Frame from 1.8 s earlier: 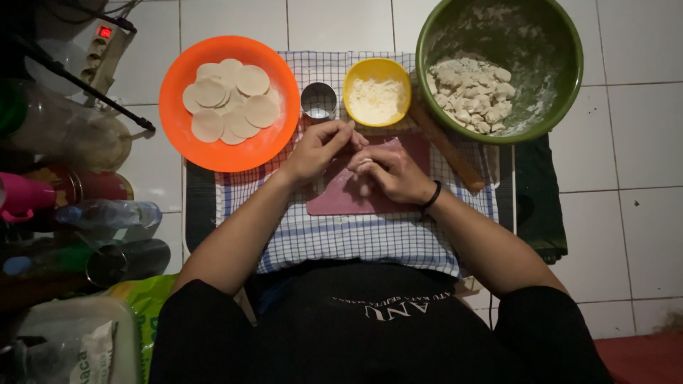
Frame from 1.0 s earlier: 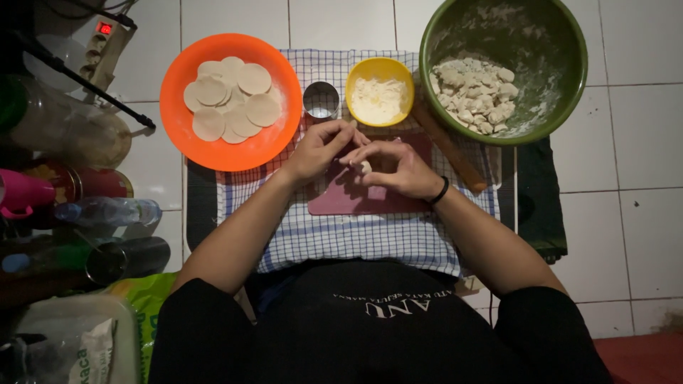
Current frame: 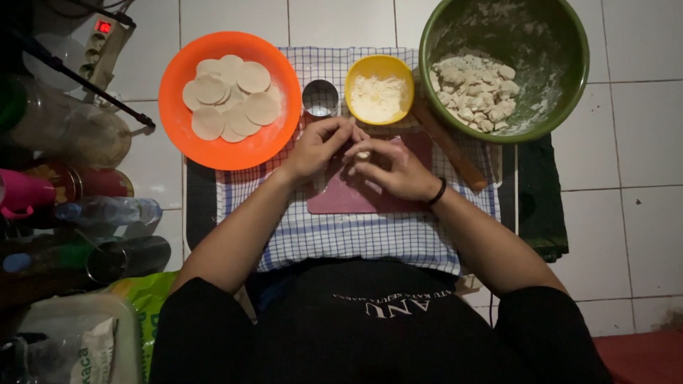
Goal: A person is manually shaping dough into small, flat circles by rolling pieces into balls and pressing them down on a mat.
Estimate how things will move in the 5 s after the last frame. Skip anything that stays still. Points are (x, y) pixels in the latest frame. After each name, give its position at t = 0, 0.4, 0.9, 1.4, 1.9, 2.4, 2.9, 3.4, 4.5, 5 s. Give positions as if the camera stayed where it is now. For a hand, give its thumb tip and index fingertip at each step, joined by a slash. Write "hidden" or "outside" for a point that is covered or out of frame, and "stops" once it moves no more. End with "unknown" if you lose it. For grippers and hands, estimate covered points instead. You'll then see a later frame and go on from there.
small piece of white dough: (363, 156) (364, 161) (360, 164) (357, 163) (355, 167) (350, 156) (362, 164) (358, 157) (353, 175) (352, 168)
right hand: (352, 169)/(342, 156) (359, 164)/(354, 171) (366, 154)/(343, 163) (354, 172)/(341, 149) (354, 169)/(344, 166) (358, 167)/(342, 149) (356, 172)/(346, 167) (354, 177)/(343, 147) (353, 177)/(343, 170) (355, 171)/(346, 169)

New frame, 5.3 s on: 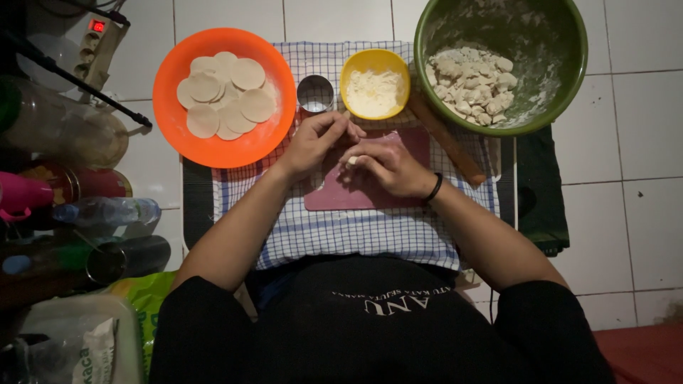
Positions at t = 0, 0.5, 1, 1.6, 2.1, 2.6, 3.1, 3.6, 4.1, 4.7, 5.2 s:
right hand: (353, 159)/(338, 163) (351, 177)/(343, 159) (350, 168)/(343, 162) (348, 174)/(336, 144) (356, 160)/(351, 169) (352, 174)/(338, 160) (351, 170)/(344, 165) (350, 174)/(343, 169) (354, 157)/(341, 158) (355, 162)/(352, 173) (356, 170)/(348, 177)

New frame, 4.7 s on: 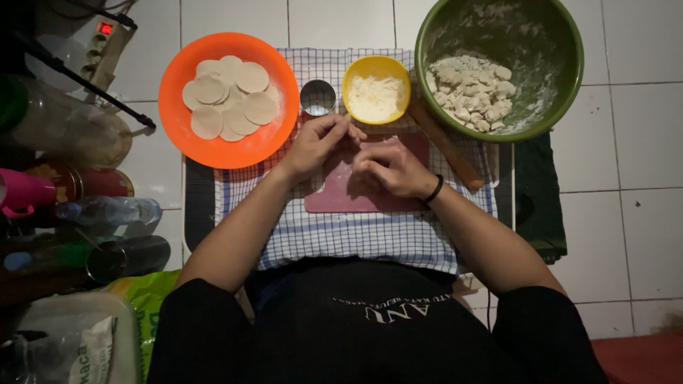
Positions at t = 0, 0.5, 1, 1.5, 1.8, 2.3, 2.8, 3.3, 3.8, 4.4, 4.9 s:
right hand: (358, 163)/(355, 173) (358, 170)/(350, 177) (354, 172)/(344, 163) (357, 157)/(343, 155) (356, 173)/(355, 166) (359, 162)/(341, 153) (363, 149)/(345, 139) (360, 160)/(348, 161) (352, 179)/(344, 154) (358, 163)/(348, 171) (357, 172)/(353, 155)

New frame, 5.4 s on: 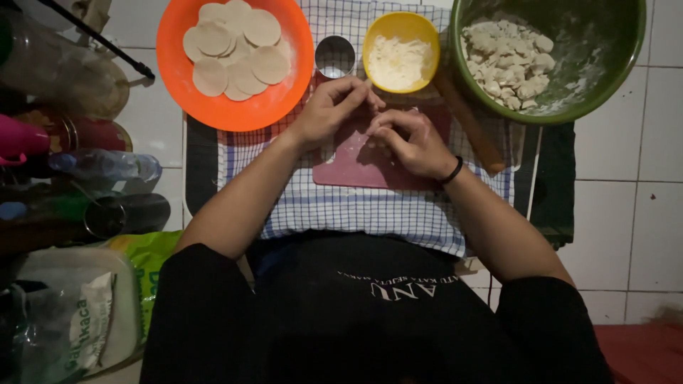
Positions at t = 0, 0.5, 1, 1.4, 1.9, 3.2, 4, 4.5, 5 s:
small piece of white dough: (379, 130) (375, 133) (373, 128) (375, 127) (381, 122) (379, 137) (384, 128) (388, 130) (370, 144)
left hand: (364, 82)/(372, 101) (380, 108)/(387, 102) (379, 101)/(385, 106) (370, 85)/(380, 92) stops
right hand: (375, 130)/(369, 137) (367, 143)/(357, 127) (374, 128)/(359, 125) (370, 141)/(366, 121) (369, 136)/(365, 126) (377, 123)/(367, 134) (373, 132)/(367, 135) (377, 126)/(373, 141) (366, 143)/(353, 148)

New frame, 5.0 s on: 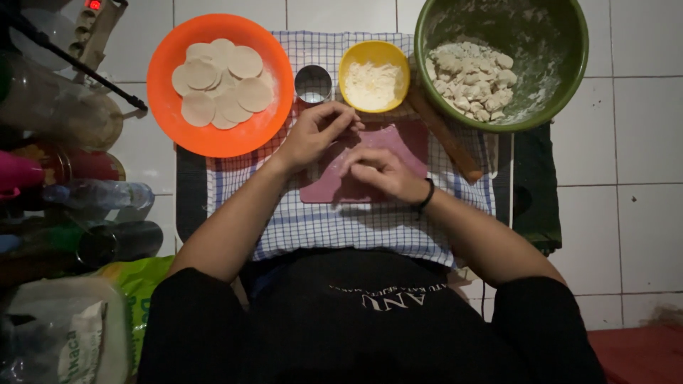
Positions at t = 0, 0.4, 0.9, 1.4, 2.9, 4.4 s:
small piece of white dough: (353, 167) (359, 156) (356, 167) hidden (364, 154) (365, 152)
left hand: (349, 112)/(359, 119) (351, 115)/(361, 122) (347, 111)/(357, 118) (351, 117)/(359, 118) (355, 132)/(358, 132) (348, 129)/(357, 132)
right hand: (350, 167)/(338, 172) (347, 158)/(336, 136) (350, 172)/(355, 189) (349, 161)/(339, 147) (352, 159)/(347, 152) (355, 162)/(346, 141)

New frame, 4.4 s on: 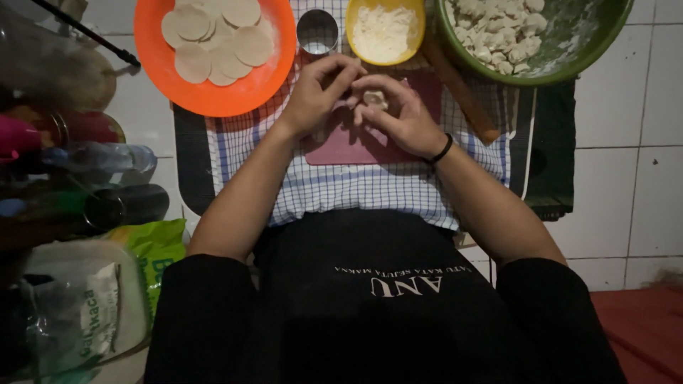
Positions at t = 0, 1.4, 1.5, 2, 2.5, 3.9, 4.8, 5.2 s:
small piece of white dough: (375, 100) (373, 98) (373, 98) (373, 100) (372, 105) (352, 121) stops
right hand: (362, 113)/(353, 87) (366, 107)/(356, 77) (368, 107)/(356, 78) (370, 105)/(357, 88) (363, 115)/(356, 105) (356, 125)/(345, 117) stops

